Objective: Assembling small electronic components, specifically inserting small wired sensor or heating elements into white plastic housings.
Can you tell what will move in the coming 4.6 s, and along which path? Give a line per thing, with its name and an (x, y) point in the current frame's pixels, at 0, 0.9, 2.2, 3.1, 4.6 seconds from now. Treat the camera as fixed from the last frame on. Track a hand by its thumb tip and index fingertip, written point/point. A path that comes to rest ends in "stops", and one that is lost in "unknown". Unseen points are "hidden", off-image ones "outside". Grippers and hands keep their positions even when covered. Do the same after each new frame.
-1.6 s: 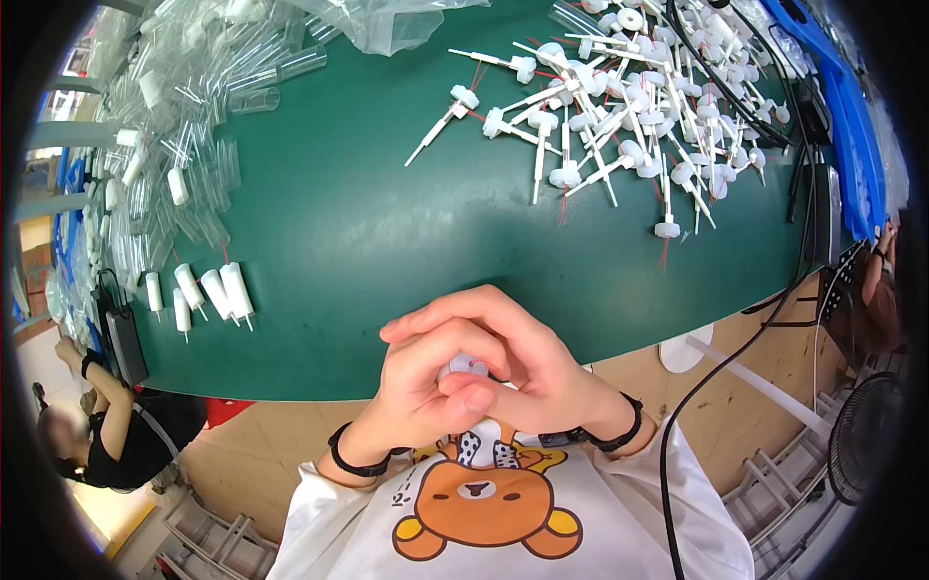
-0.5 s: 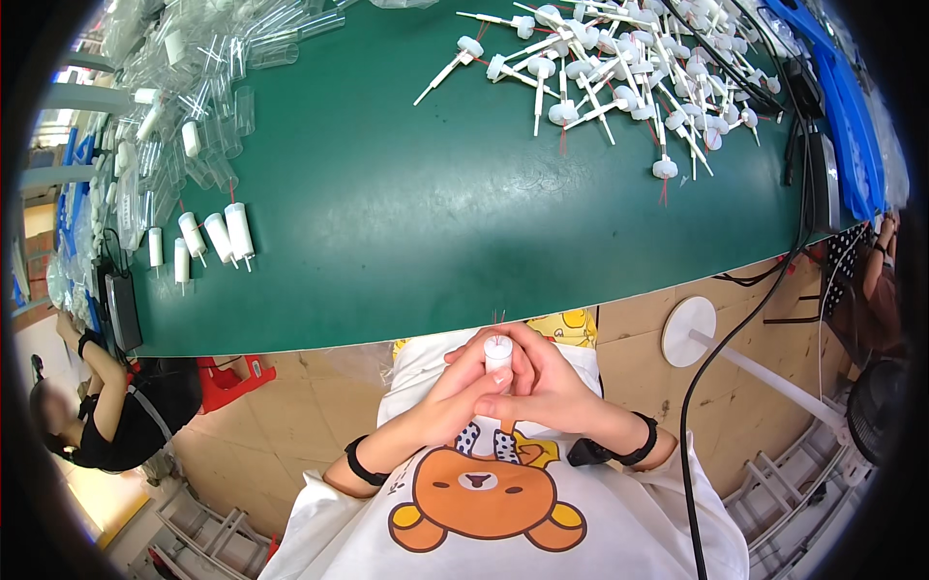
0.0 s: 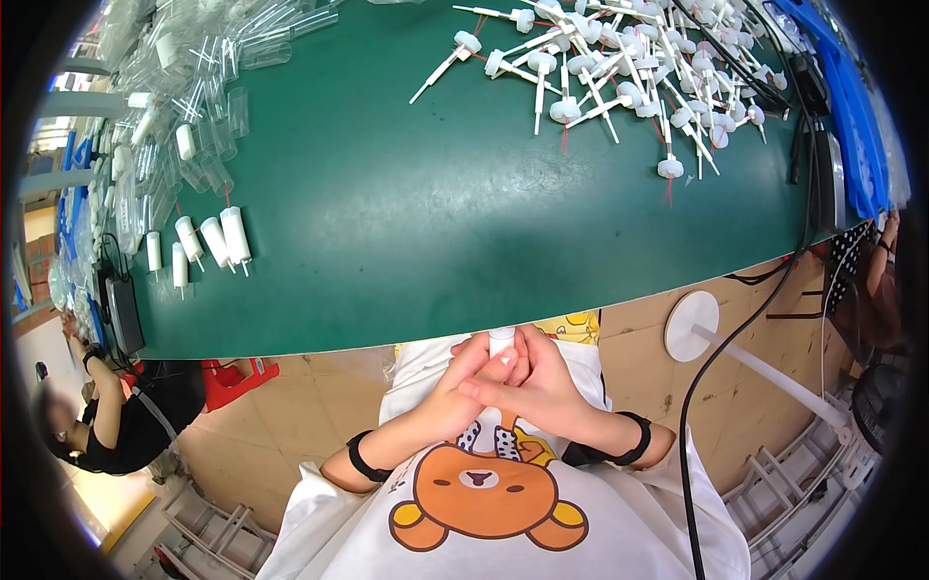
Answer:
assembled white cartridge with red wires: (501, 344) (502, 341) (481, 352) (484, 342) (464, 345)
left hand: (506, 349)/(517, 359) (512, 343)/(524, 342) (487, 364)/(498, 378) (494, 346)/(503, 354) (470, 349)/(471, 374)
right hand: (469, 386)/(477, 334) (477, 374)/(469, 334) (471, 404)/(469, 333) (459, 366)/(459, 338) (451, 392)/(456, 338)

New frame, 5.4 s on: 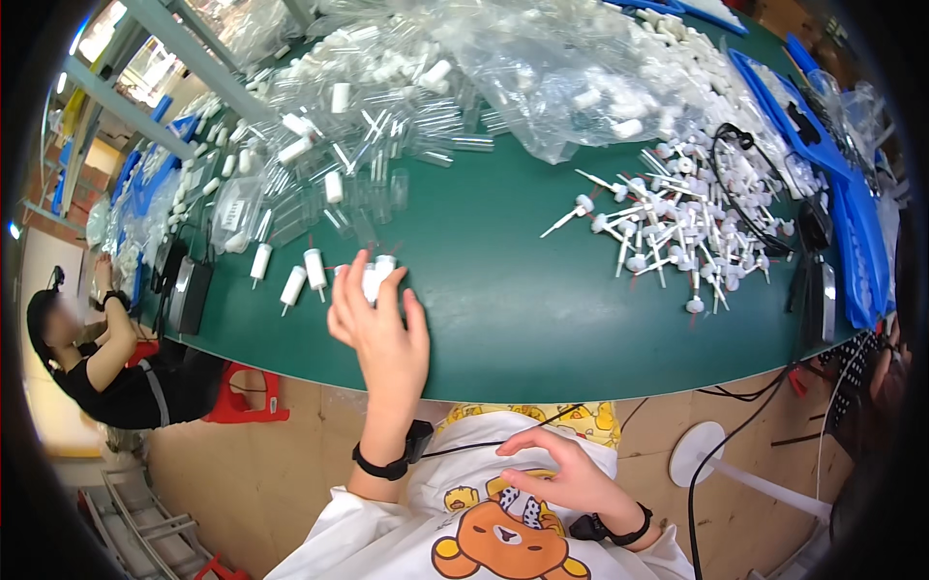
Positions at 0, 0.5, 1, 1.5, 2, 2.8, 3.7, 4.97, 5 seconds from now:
white capped stem with red wires: (695, 300) (696, 299) (747, 276) (613, 125) (615, 125) (618, 153) (582, 369) (588, 347) (590, 347)
white cylindrical sleeve: hidden hidden hidden hidden (627, 150) hidden (553, 335) (561, 333) (563, 335)
left hand: (403, 297)/(399, 275) (443, 334)/(447, 313) (449, 338)/(450, 322) (449, 334)/(450, 323) (445, 330)/(437, 318) (447, 333)/(444, 324) (547, 346)/(562, 313) (557, 350)/(561, 315) (559, 351)/(563, 317)
right hand: (506, 479)/(508, 453) (693, 308)/(714, 298) (743, 285)/(749, 274) (616, 145)/(618, 145) (618, 124)/(627, 125) (617, 161)/(629, 155) (592, 380)/(585, 351) (584, 356)/(581, 324) (586, 356)/(582, 325)

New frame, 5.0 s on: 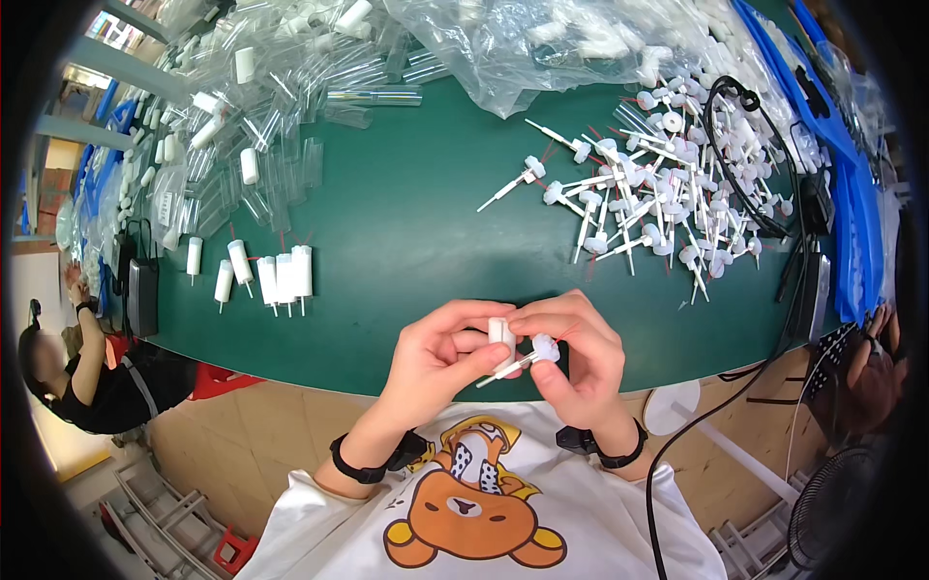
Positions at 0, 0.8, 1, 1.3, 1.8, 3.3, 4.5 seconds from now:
white capped stem with red wires: (531, 355) (518, 343) (517, 350) (516, 348) (515, 342) (527, 335) (562, 308)
white cylindrical sleeve: (501, 335) (515, 356) (514, 366) (517, 365) (513, 355) (511, 348) (541, 308)
left hand: (498, 351)/(505, 308) (507, 349)/(520, 316) (506, 357)/(521, 321) (508, 356)/(519, 327) (513, 358)/(518, 323) (511, 363)/(503, 343) (376, 225)/(335, 178)
right hand: (527, 363)/(521, 330) (512, 339)/(502, 319) (512, 345)/(502, 324) (528, 340)/(511, 323) (522, 337)/(521, 318) (515, 356)/(518, 315) (538, 315)/(548, 290)

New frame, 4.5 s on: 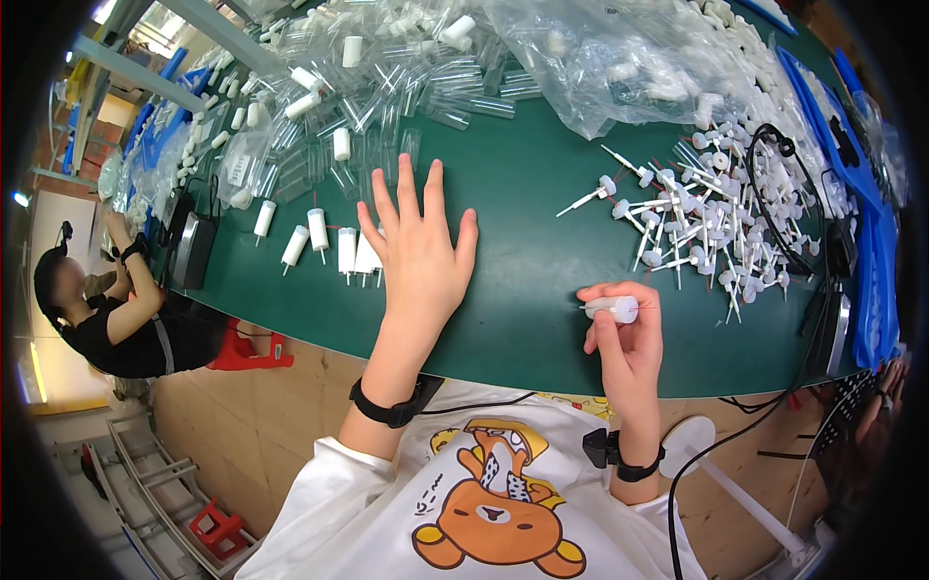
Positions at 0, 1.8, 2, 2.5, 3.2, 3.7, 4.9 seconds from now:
white capped stem with red wires: (620, 309) (639, 343) (637, 345) (617, 362) (610, 345) (599, 340) (586, 307)
white cylindrical sleeve: (602, 307) (614, 343) (611, 344) (595, 356) (585, 343) (578, 338) (577, 326)
clear plastic tube: (409, 148) (570, 338) (569, 340) (565, 349) (564, 336) (568, 334) (574, 332)
left hand: (462, 217)/(433, 168) (575, 344)/(573, 319) (580, 350)/(577, 319) (573, 361)/(577, 323) (581, 349)/(573, 323) (578, 351)/(560, 328) (566, 304)/(590, 328)
right hand: (599, 313)/(610, 292) (592, 355)/(615, 327) (585, 357)/(609, 328) (560, 370)/(590, 349) (579, 360)/(591, 322) (572, 355)/(582, 319) (597, 323)/(597, 297)

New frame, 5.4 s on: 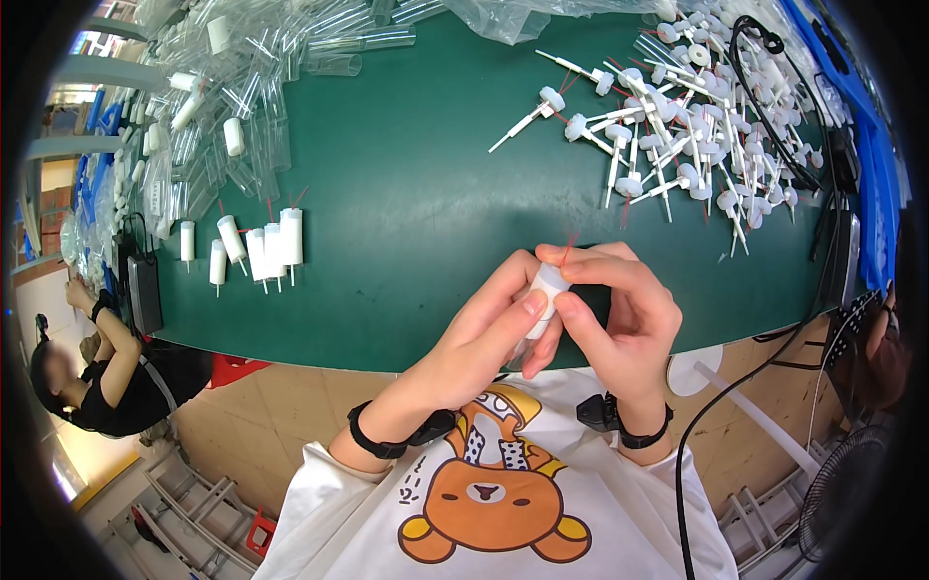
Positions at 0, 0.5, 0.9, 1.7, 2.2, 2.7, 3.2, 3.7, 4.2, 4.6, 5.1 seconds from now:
white capped stem with red wires: (550, 281) (533, 295) (526, 317) (505, 302) (498, 296) (523, 340) (519, 416) (521, 384) (515, 378) stops
white cylindrical sleeve: (540, 309) (527, 325) (517, 341) (495, 329) (495, 326) (522, 364) (517, 428) (518, 397) (510, 387) (510, 388) (517, 382)
clear plastic tube: (533, 325) (523, 340) (516, 347) (495, 330) (495, 328) (522, 367) (517, 429) (518, 397) (510, 387) (510, 388) (517, 382)
left hand: (536, 287)/(561, 295) (523, 305)/(557, 288) (522, 281)/(556, 292) (503, 271)/(530, 293) (466, 266)/(519, 289) (518, 369)/(563, 329) (523, 437)/(531, 423) (529, 403)/(538, 406) (528, 388)/(525, 408) (526, 388)/(528, 405) (533, 377)/(536, 385)
right hand: (557, 298)/(563, 269) (559, 313)/(545, 293) (565, 326)/(541, 306) (644, 262)/(599, 252) (629, 265)/(588, 259) (656, 294)/(621, 300) (529, 460)/(531, 420) (493, 433)/(497, 383) (487, 407)/(489, 375) (484, 400)/(490, 374) (496, 397)/(497, 357)

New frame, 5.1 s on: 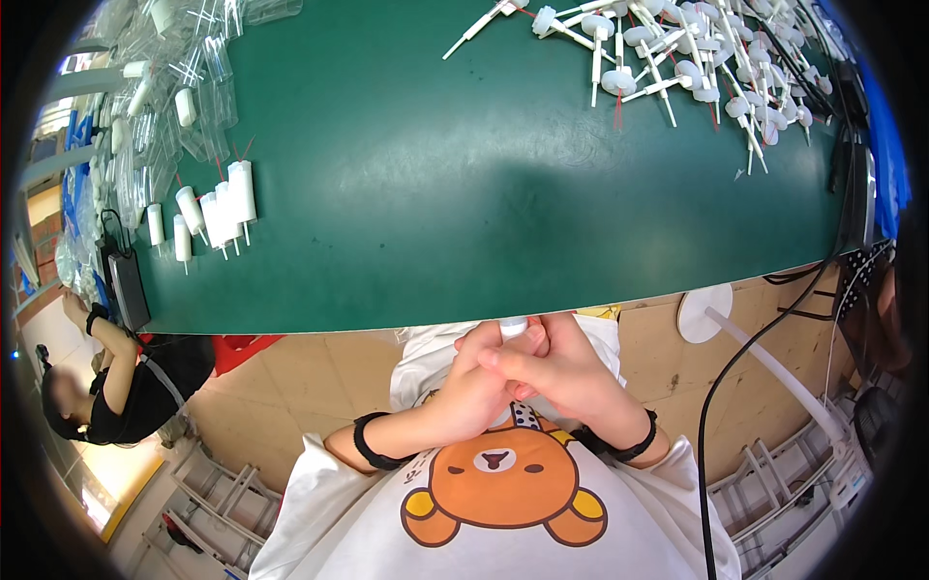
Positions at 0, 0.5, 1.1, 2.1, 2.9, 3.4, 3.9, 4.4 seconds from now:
white capped stem with red wires: (512, 323) (510, 353) (503, 326) (497, 326) (494, 330) (500, 333) (504, 330) (501, 324)
white cylindrical sleeve: (511, 332) (511, 368) (509, 344) (502, 344) (495, 343) hidden hidden hidden
clear plastic tube: (511, 332) (511, 368) (509, 344) (502, 344) (495, 343) hidden hidden hidden
left hand: (528, 325)/(534, 335) (521, 375)/(538, 362) (496, 344)/(523, 337) (496, 341)/(520, 323) (511, 345)/(509, 359) (524, 346)/(522, 352) (517, 328)/(534, 339) (517, 334)/(526, 327)
right hand: (487, 352)/(487, 305) (494, 413)/(488, 341) (480, 372)/(489, 339) (473, 375)/(473, 323) (475, 368)/(476, 328) (493, 368)/(486, 323) (498, 366)/(496, 320) (488, 354)/(484, 311)

